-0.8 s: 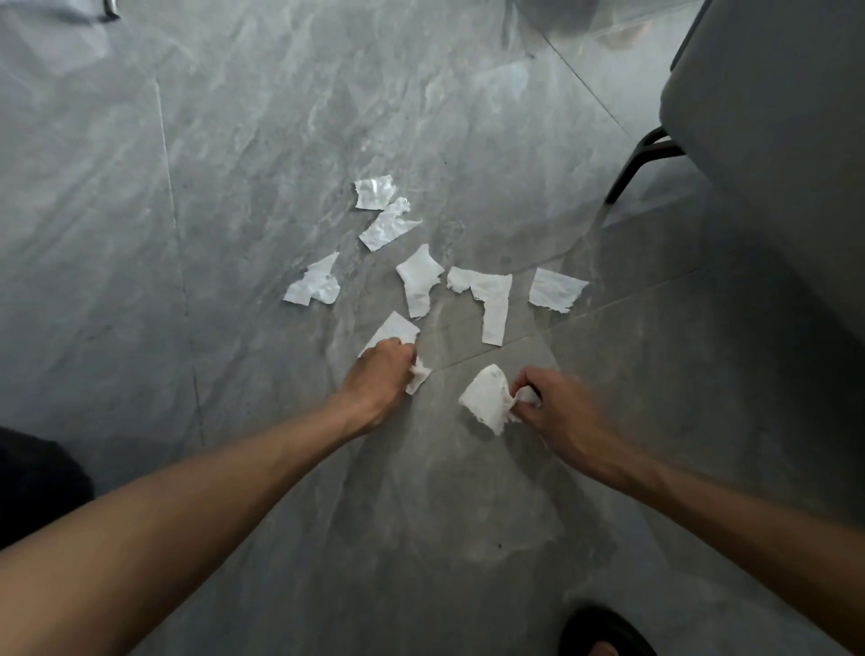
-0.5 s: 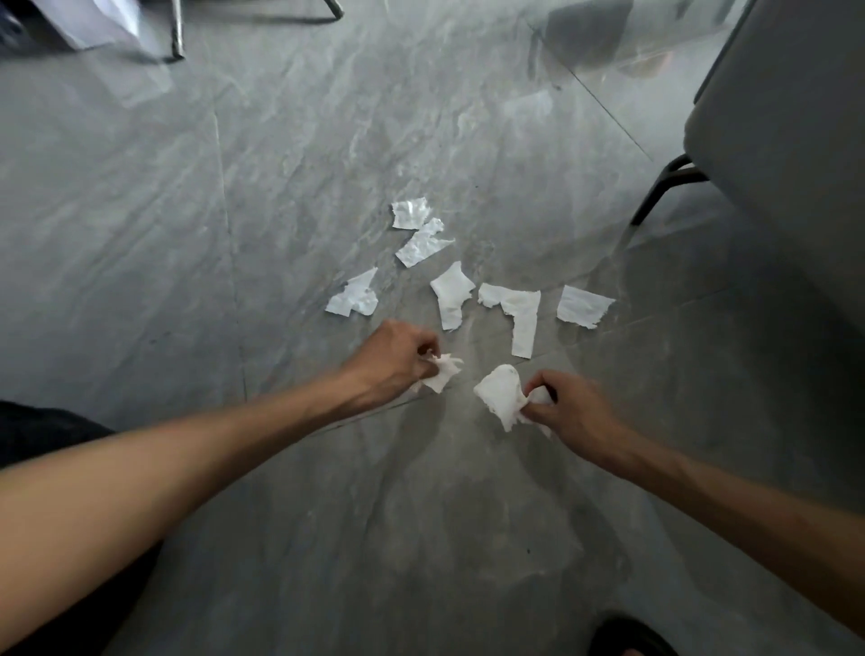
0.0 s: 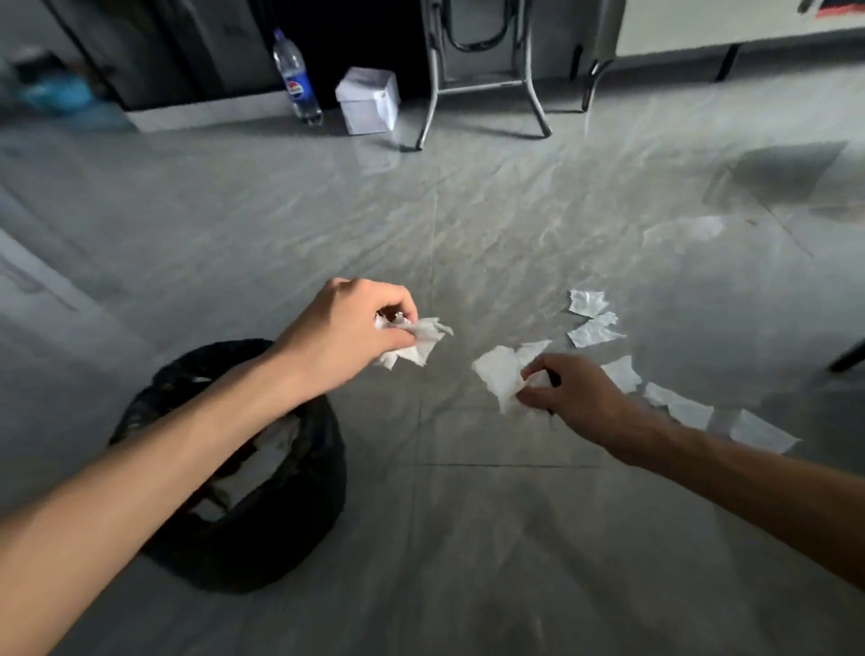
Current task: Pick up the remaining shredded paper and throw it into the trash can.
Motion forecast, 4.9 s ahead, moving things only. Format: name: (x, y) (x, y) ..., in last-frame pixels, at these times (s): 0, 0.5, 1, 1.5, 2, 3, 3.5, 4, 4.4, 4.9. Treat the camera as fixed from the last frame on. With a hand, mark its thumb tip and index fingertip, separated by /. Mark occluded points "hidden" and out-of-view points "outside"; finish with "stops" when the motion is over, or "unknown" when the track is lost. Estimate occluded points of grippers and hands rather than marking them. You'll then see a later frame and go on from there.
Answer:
torn white paper piece: (507, 372) (244, 399) hidden hidden hidden hidden hidden hidden hidden hidden
torn white paper piece: (620, 373) (620, 373) (620, 373) (620, 373) (622, 380) (537, 367) (496, 300) (229, 418) hidden hidden
L-shaped white paper piece: (683, 407) (683, 407) (683, 407) (683, 407) (670, 427) (647, 402) (536, 384) (270, 349) hidden hidden
crumpled white paper scrap: (526, 356) (526, 356) (526, 356) (526, 356) (526, 356) (544, 362) (510, 282) (228, 407) hidden hidden
square white paper piece: (762, 433) (762, 433) (762, 433) (762, 433) (762, 433) (634, 412) (562, 400) (310, 353) hidden hidden
left hand: (413, 344)/(411, 335) (195, 462)/(204, 435) (259, 364)/(270, 347) (507, 400)/(511, 388) (619, 396)/(620, 367) (534, 368)/(530, 366) (496, 302)/(490, 298) (221, 428)/(204, 428) (195, 400)/(214, 390) (422, 330)/(425, 326)
right hand: (518, 394)/(521, 387) (268, 409)/(263, 402) (326, 364)/(318, 360) (648, 403)/(642, 393) (682, 437)/(681, 433) (664, 408)/(658, 401) (538, 386)/(539, 381) (277, 345)/(275, 340) (225, 382)/(233, 380) (511, 353)/(502, 355)

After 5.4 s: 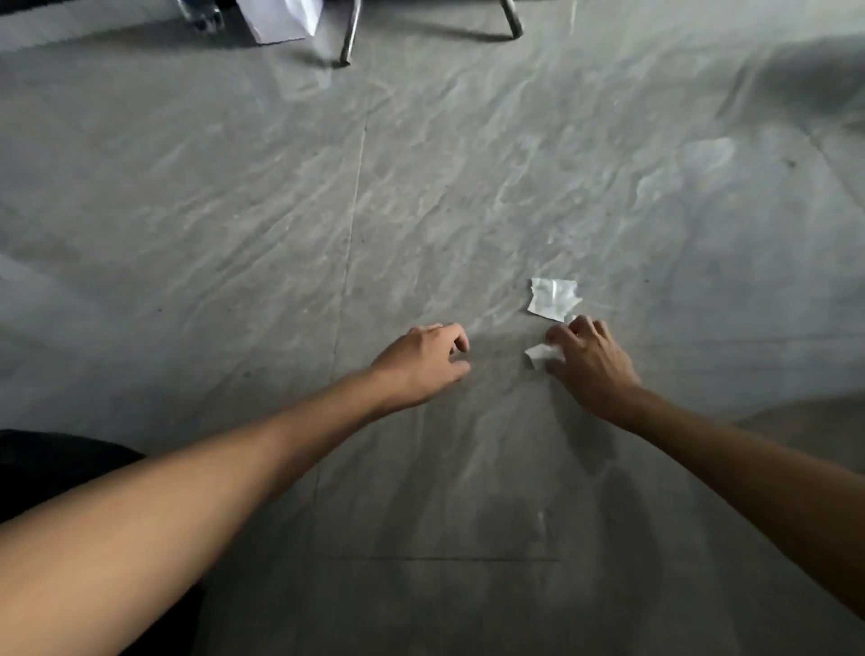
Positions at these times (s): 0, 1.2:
wrinkled white paper strip: (547, 353) (451, 378)
small square white paper scrap: (553, 298) (427, 338)
left hand: (465, 362)/(463, 349) (427, 357)/(434, 356)
right hand: (556, 368)/(554, 346) (437, 357)/(442, 357)

